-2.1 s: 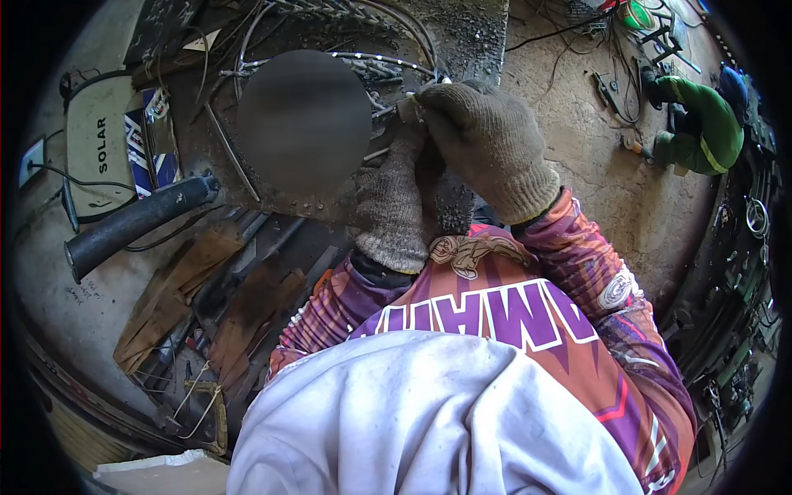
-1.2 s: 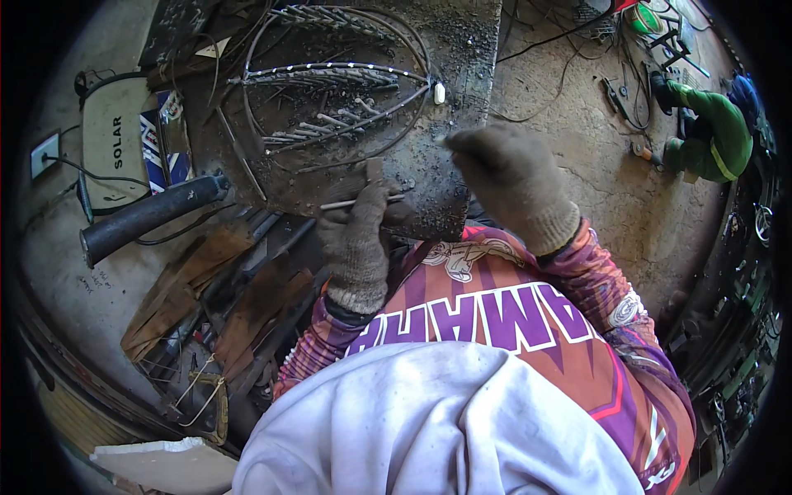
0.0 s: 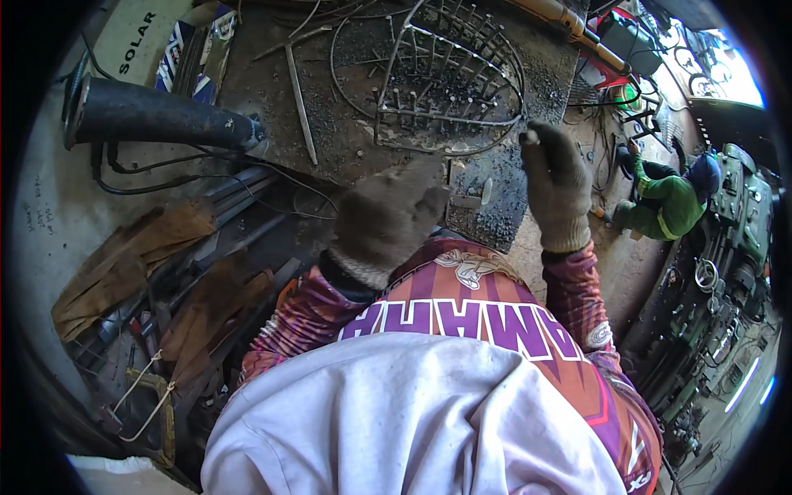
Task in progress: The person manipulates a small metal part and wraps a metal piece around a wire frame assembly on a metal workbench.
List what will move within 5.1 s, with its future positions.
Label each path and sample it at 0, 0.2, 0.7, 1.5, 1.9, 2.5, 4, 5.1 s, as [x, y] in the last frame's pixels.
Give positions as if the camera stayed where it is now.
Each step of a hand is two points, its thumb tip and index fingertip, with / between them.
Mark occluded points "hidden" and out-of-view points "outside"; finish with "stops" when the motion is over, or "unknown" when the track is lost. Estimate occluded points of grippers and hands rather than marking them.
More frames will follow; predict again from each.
short white chalk piece: [531, 136] [465, 141] [417, 117] [424, 120] [431, 119] [442, 117] [470, 123] [473, 134]
short thin metal rod: [387, 136] [378, 119] hidden hidden hidden hidden [331, 142] [333, 141]
left hand: [440, 195]/[432, 165] [380, 157]/[370, 128] [337, 125]/[324, 100] [345, 125]/[330, 99] stops
right hand: [524, 145]/[527, 130] [463, 147]/[469, 128] [421, 129]/[428, 114] [427, 134]/[438, 121] [426, 146]/[431, 134] [448, 129]/[456, 121] [474, 135]/[480, 124] [477, 149]/[481, 138]

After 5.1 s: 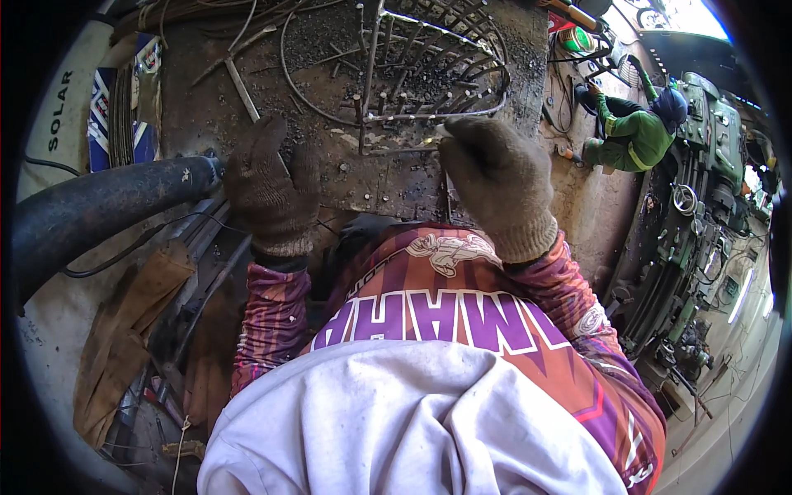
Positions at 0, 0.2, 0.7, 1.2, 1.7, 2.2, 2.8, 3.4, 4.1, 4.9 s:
short white chalk piece: [442, 130] [471, 121] [452, 115] [454, 116] [480, 122] [465, 114] [466, 113] [486, 121] [472, 119] [478, 130]
right hand: [448, 145]/[449, 130] [474, 136]/[479, 120] [455, 126]/[460, 115] [462, 128]/[463, 118] [484, 134]/[487, 123] [469, 127]/[471, 117] [472, 126]/[475, 120] [487, 133]/[491, 124] [479, 130]/[481, 122] [483, 143]/[485, 135]

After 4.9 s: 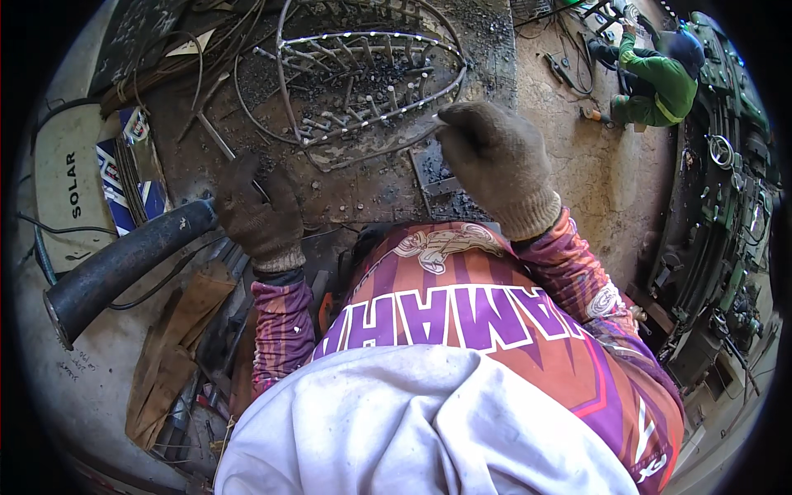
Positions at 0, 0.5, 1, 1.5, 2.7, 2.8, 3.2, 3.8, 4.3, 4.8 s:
short white chalk piece: [438, 119] [440, 97] [435, 95] [434, 98] [451, 92] [450, 91] [462, 105] [451, 84] [462, 89] [482, 101]
right hand: [445, 132]/[447, 123] [450, 109]/[449, 95] [445, 109]/[445, 99] [445, 110]/[443, 98] [460, 107]/[459, 99] [461, 104]/[458, 95] [469, 116]/[465, 105] [459, 93]/[455, 80] [469, 100]/[464, 87] [486, 115]/[484, 104]

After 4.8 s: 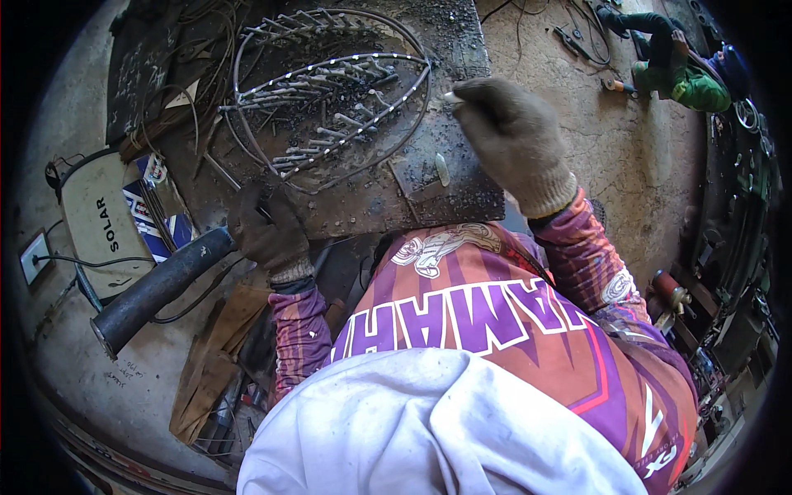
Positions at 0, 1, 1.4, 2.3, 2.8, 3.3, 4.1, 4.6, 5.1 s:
short white chalk piece: [452, 97] [587, 119] [563, 93] outside stops
short thin metal rod: [265, 214] [382, 185] [382, 187] [365, 203] [328, 230] [298, 164] hidden hidden hidden
left hand: [269, 194]/[257, 181] [410, 178]/[363, 184] [407, 188]/[370, 186] [405, 207]/[400, 205] [350, 219]/[354, 226] [337, 159]/[332, 169] [447, 67]/[443, 66] [447, 51]/[445, 59] [452, 39]/[448, 43]
right hand: [459, 109]/[457, 98] [586, 118]/[580, 116] [568, 68]/[558, 59] [477, 89]/[447, 86] [416, 199]/[403, 207] [402, 104]/[381, 109] [466, 45]/[443, 36] [467, 38]/[453, 37] [471, 35]/[456, 31]

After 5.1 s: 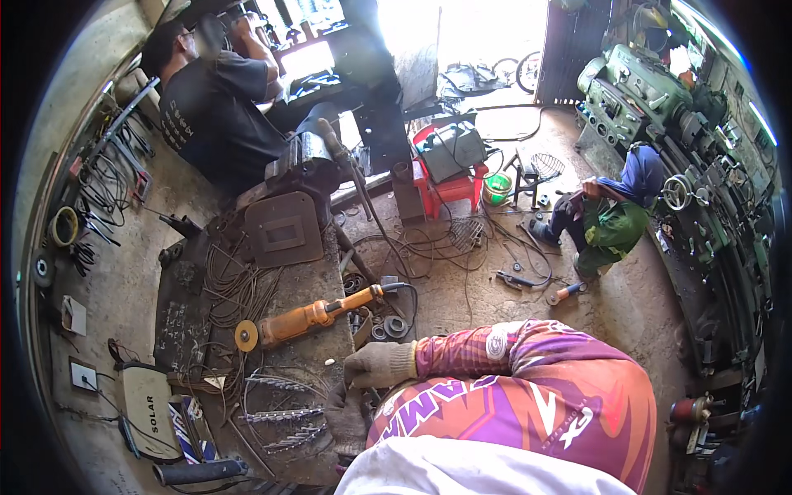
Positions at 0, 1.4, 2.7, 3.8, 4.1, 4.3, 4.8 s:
short thin metal rod: hidden hidden [341, 386] [218, 388] hidden hidden hidden
small flat metal strip: hidden hidden hidden [241, 390] [239, 385] [240, 395] [245, 438]
orange angle grinder: [301, 321] [301, 321] [301, 321] [301, 321] [295, 324] [292, 325] [304, 269]
left hand: [354, 383]/[356, 382] [342, 395]/[342, 396] [344, 384]/[353, 392] [231, 389]/[218, 385] [227, 385]/[219, 379] [227, 397]/[220, 392] [234, 439]/[226, 437]
right hand: [357, 386]/[354, 379] [402, 333]/[398, 333] [371, 342]/[360, 341] [328, 323]/[314, 321] [299, 325]/[284, 305] [301, 345]/[284, 312] [307, 286]/[297, 267]

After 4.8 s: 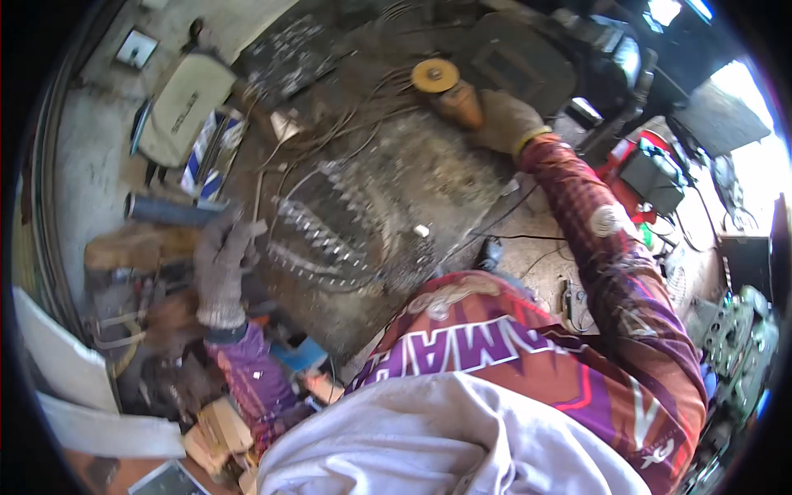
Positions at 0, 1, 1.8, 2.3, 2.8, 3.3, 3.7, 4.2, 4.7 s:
thin pale soapstone sliver: hidden hidden [371, 163] [363, 165] [354, 166] [354, 168] [355, 169] [354, 170] [332, 184]
short thin metal rod: hidden hidden [299, 153] [298, 167] stops
small flat metal strip: [257, 228] hidden [319, 177] stops
left hand: [243, 225]/[237, 210] [314, 171]/[310, 157] [313, 170]/[296, 150] [315, 177]/[297, 159] [319, 177]/[301, 163] [319, 175]/[300, 160] [323, 178]/[292, 162] [325, 175]/[293, 160] [318, 178]/[297, 161]
right hand: [471, 137]/[478, 109] [439, 188]/[429, 169] [379, 165]/[375, 158] [371, 166]/[365, 161] [362, 167]/[355, 163] [363, 167]/[356, 163] [365, 168]/[355, 163] [361, 171]/[354, 166] [343, 181]/[332, 178]

